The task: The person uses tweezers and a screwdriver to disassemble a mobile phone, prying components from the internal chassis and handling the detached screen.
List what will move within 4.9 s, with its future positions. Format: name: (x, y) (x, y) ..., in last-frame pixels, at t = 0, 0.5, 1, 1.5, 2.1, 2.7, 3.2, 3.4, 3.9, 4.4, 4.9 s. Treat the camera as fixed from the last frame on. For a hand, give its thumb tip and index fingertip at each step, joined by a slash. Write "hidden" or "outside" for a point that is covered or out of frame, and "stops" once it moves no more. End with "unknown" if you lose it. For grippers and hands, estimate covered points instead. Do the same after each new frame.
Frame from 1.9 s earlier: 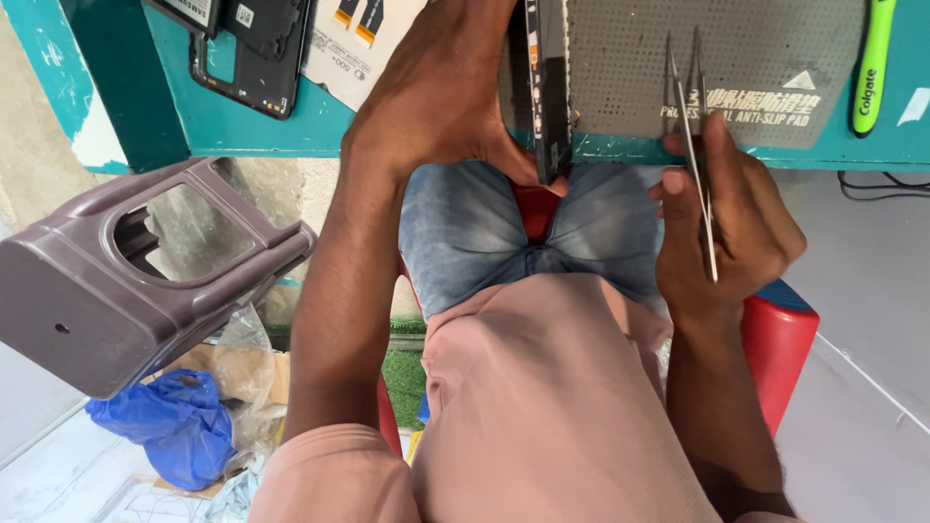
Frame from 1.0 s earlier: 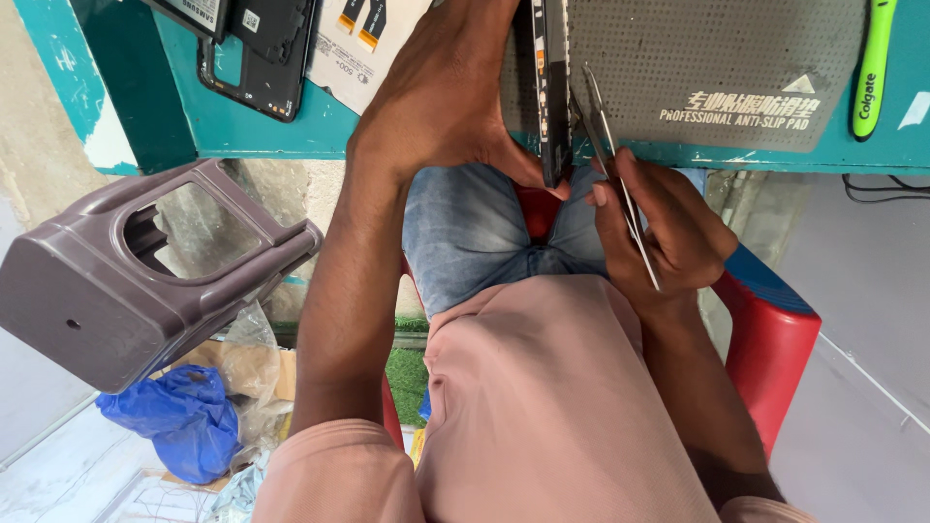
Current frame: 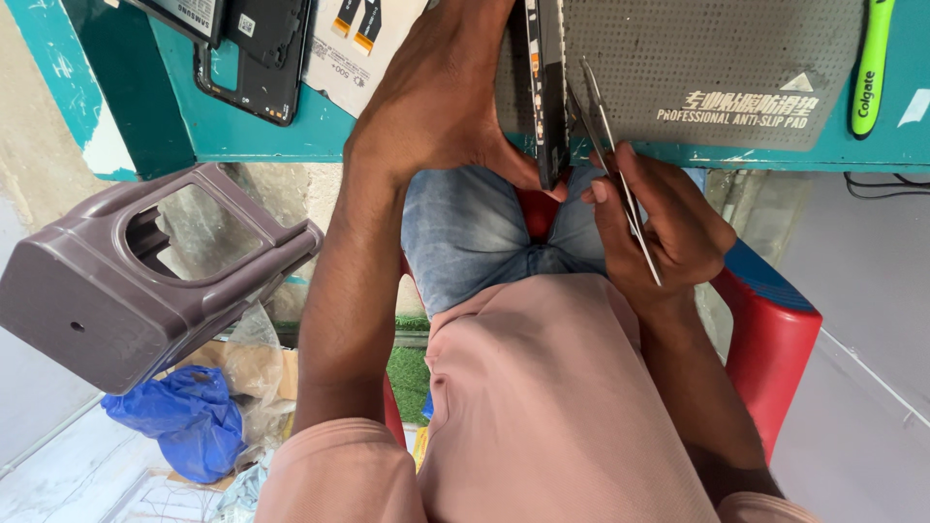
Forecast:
phone chassis with silver and black plate: (546, 65) (545, 70) (543, 73) (545, 64) outside outside outside outside outside outside (538, 3)
metal tweezers: (618, 174) (612, 175) (660, 160) (682, 147) (669, 131) (645, 149) (640, 173) (637, 168) (618, 142) (617, 137) (610, 75)
right hand: (597, 176)/(624, 146) (586, 177)/(612, 149) (642, 189)/(667, 131) (659, 155)/(693, 113) (649, 148)/(682, 97) (626, 160)/(651, 119) (622, 174)/(645, 141) (617, 175)/(640, 135) (596, 143)/(618, 95) (596, 139)/(608, 95) (587, 55)/(608, 0)

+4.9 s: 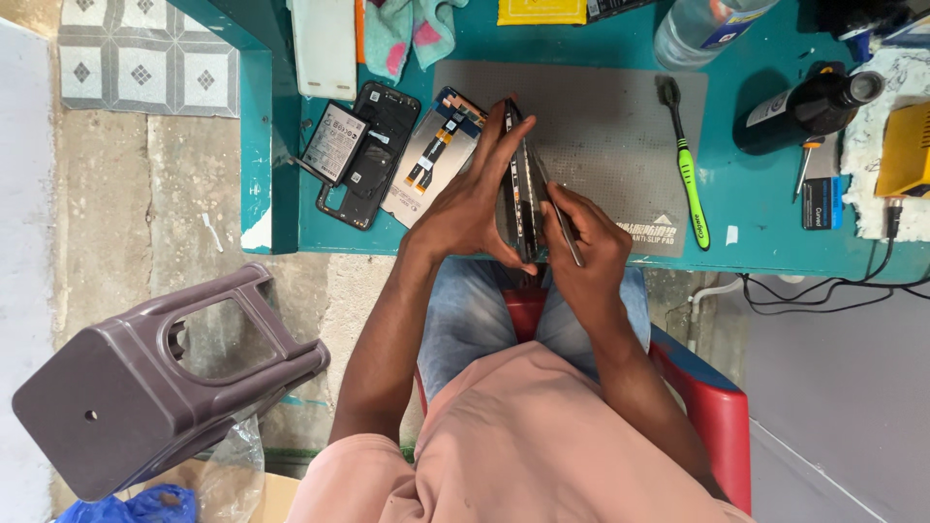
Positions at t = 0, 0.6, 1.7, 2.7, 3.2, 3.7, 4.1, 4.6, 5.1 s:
phone chassis with silver and black plate: (520, 182) (523, 183) (515, 181) (500, 189) (506, 199) (501, 191) (500, 199) (499, 192) (502, 191)
metal tweezers: (559, 215) (560, 201) (598, 166) stops
green and black toothbrush: (684, 160) (684, 160) (684, 160) (657, 191) (626, 180) (596, 249) (615, 207) (591, 294) (609, 220)
left hand: (525, 279)/(527, 117) (526, 279)/(528, 118) (527, 280)/(507, 118) (489, 295)/(481, 117) (485, 301)/(500, 122) (480, 297)/(489, 117) (471, 303)/(500, 126) (476, 301)/(488, 124) (485, 295)/(488, 122)
right hand: (547, 206)/(555, 182) (548, 189)/(553, 164) (594, 199)/(586, 150) (618, 195)/(610, 157) (578, 165)/(570, 142) (569, 244)/(551, 224) (595, 196)/(568, 170) (568, 281)/(547, 259) (585, 207)/(564, 183)

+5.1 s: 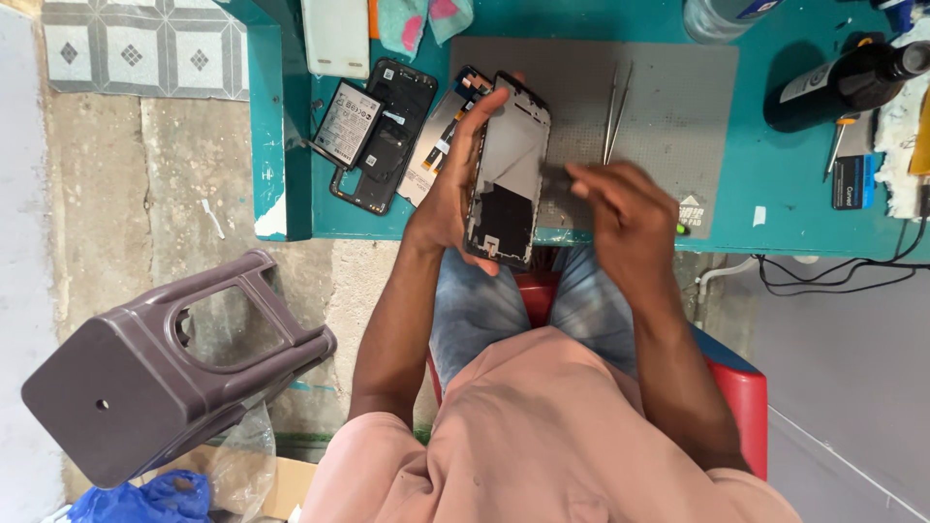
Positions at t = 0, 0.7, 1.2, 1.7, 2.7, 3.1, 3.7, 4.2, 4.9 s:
phone chassis with silver and black plate: (510, 171) (518, 174) (544, 190) (539, 256) (483, 164) (486, 159) (525, 161) (527, 183) (517, 186)
metal tweezers: (613, 128) (613, 128) (613, 128) (613, 128) (607, 134) (709, 131) (722, 139) stops
green and black toothbrush: (618, 202) (593, 255) (640, 258) (638, 189) (639, 187) (725, 191) (594, 277) (600, 299) (581, 297)
left hand: (492, 277)/(496, 100) (534, 274)/(491, 103) (530, 326)/(451, 162) (464, 158)/(546, 192) (436, 139)/(495, 132) (439, 136)/(503, 132) (491, 153)/(500, 106) (545, 258)/(468, 82) (520, 294)/(496, 105)
right hand: (594, 188)/(574, 163) (566, 251)/(569, 220) (637, 231)/(623, 224) (607, 197)/(588, 188) (595, 158)/(620, 135) (706, 157)/(724, 135) (532, 252)/(539, 229) (548, 274)/(551, 262) (527, 277)/(534, 256)

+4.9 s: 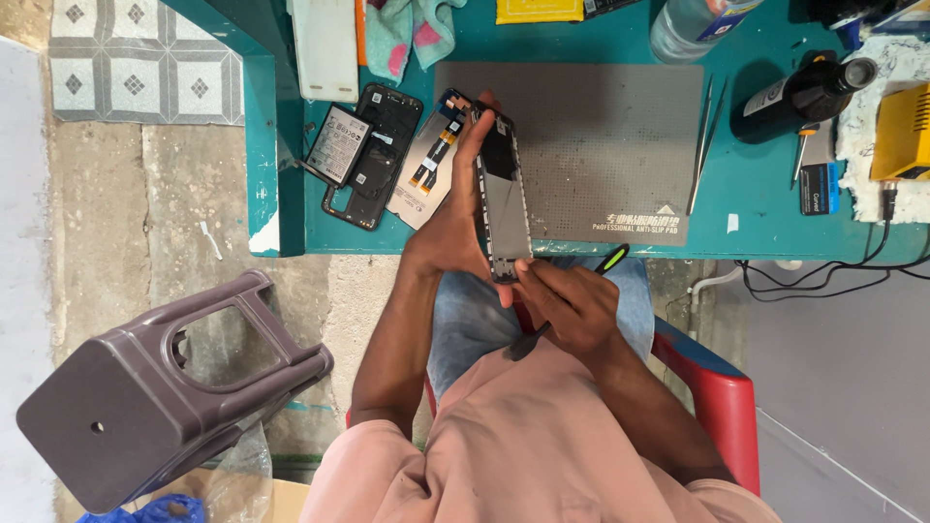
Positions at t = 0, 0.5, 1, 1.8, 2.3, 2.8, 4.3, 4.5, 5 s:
metal tweezers: (703, 145) (703, 145) (703, 145) (703, 145) (703, 145) (703, 145) (696, 177) (643, 215) (638, 214)
green and black toothbrush: (568, 302) (587, 258) (572, 269) (532, 186) (540, 261) (546, 152) (632, 122) stops
left hand: (510, 300)/(480, 120) (522, 288)/(477, 137) (530, 289)/(484, 155) (507, 311)/(486, 176) (513, 302)/(480, 174) (506, 311)/(496, 178) (544, 287)/(515, 172) (542, 287)/(515, 172) (523, 297)/(511, 159)
right hand: (516, 284)/(521, 263) (559, 275)/(587, 202) (566, 258)/(572, 233) (530, 175)/(537, 177) (538, 251)/(541, 250) (541, 141)/(549, 142) (698, 198)/(715, 201) (630, 216)/(657, 206) (625, 213)/(680, 191)

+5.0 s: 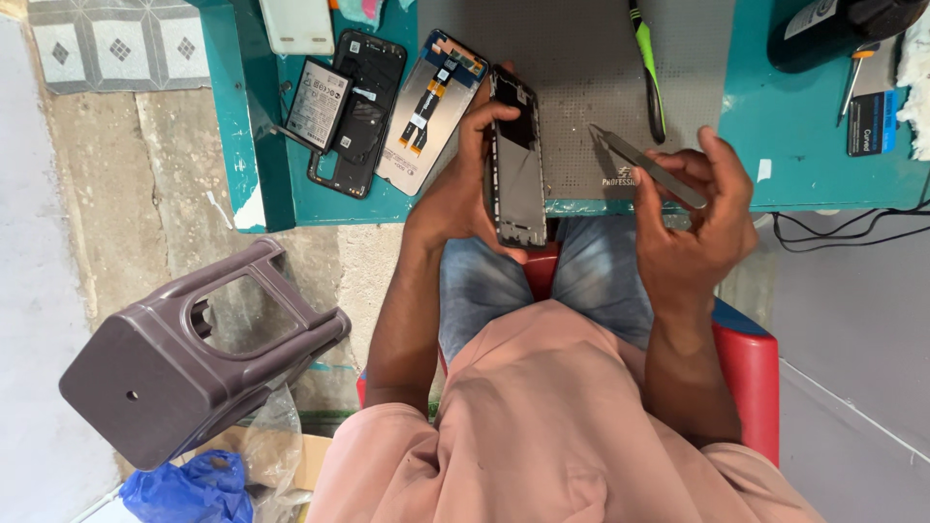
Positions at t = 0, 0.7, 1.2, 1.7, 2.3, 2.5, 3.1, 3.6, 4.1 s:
phone chassis with silver and black plate: (517, 157) (514, 152) (515, 139) (513, 133) (514, 129) (516, 128) stops
metal tweezers: (650, 167) (622, 218) (613, 239) (637, 182) hidden hidden hidden hidden hidden
left hand: (525, 263)/(508, 109) (553, 243)/(512, 120) (550, 236)/(511, 109) (533, 232)/(513, 94) (530, 226)/(484, 64) (531, 231)/(487, 59) (530, 233)/(490, 58) (532, 229)/(497, 51) (542, 229)/(506, 38)
right hand: (636, 165)/(700, 137) (578, 205)/(598, 178) (587, 228)/(592, 201) (607, 166)/(610, 152) (559, 42)/(556, 45) (554, 39)/(552, 37) (553, 36)/(552, 38) stops

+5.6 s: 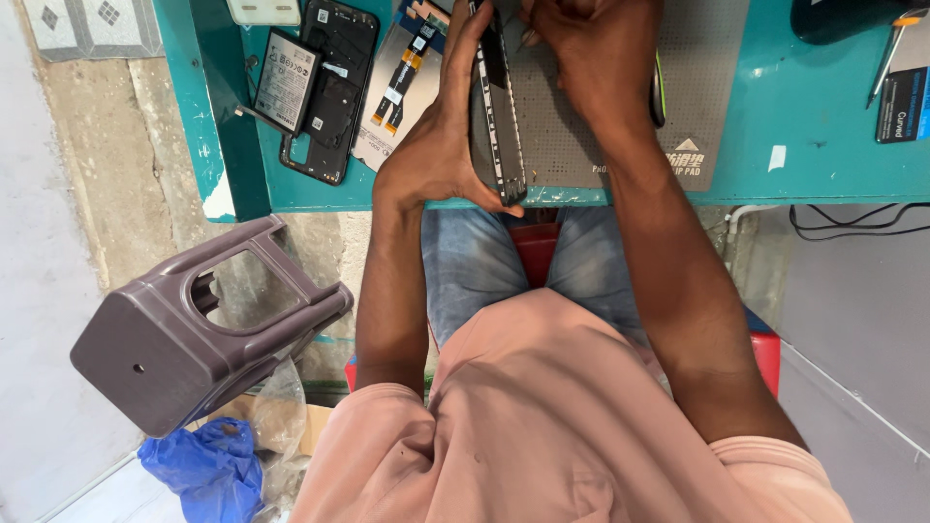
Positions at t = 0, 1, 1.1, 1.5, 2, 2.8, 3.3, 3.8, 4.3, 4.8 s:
metal tweezers: (549, 17) (549, 22) (549, 22) (554, 22) (560, 19) (562, 25) (564, 31) (566, 37) (566, 43) (564, 45)
right hand: outside (529, 1)/(531, 8) (530, 3)/(531, 10) (533, 8)/(532, 10) (536, 15)/(535, 16) (539, 27)/(538, 22) (532, 35)/(544, 24) (535, 40)/(545, 29) (536, 48)/(545, 38) (534, 52)/(542, 48)

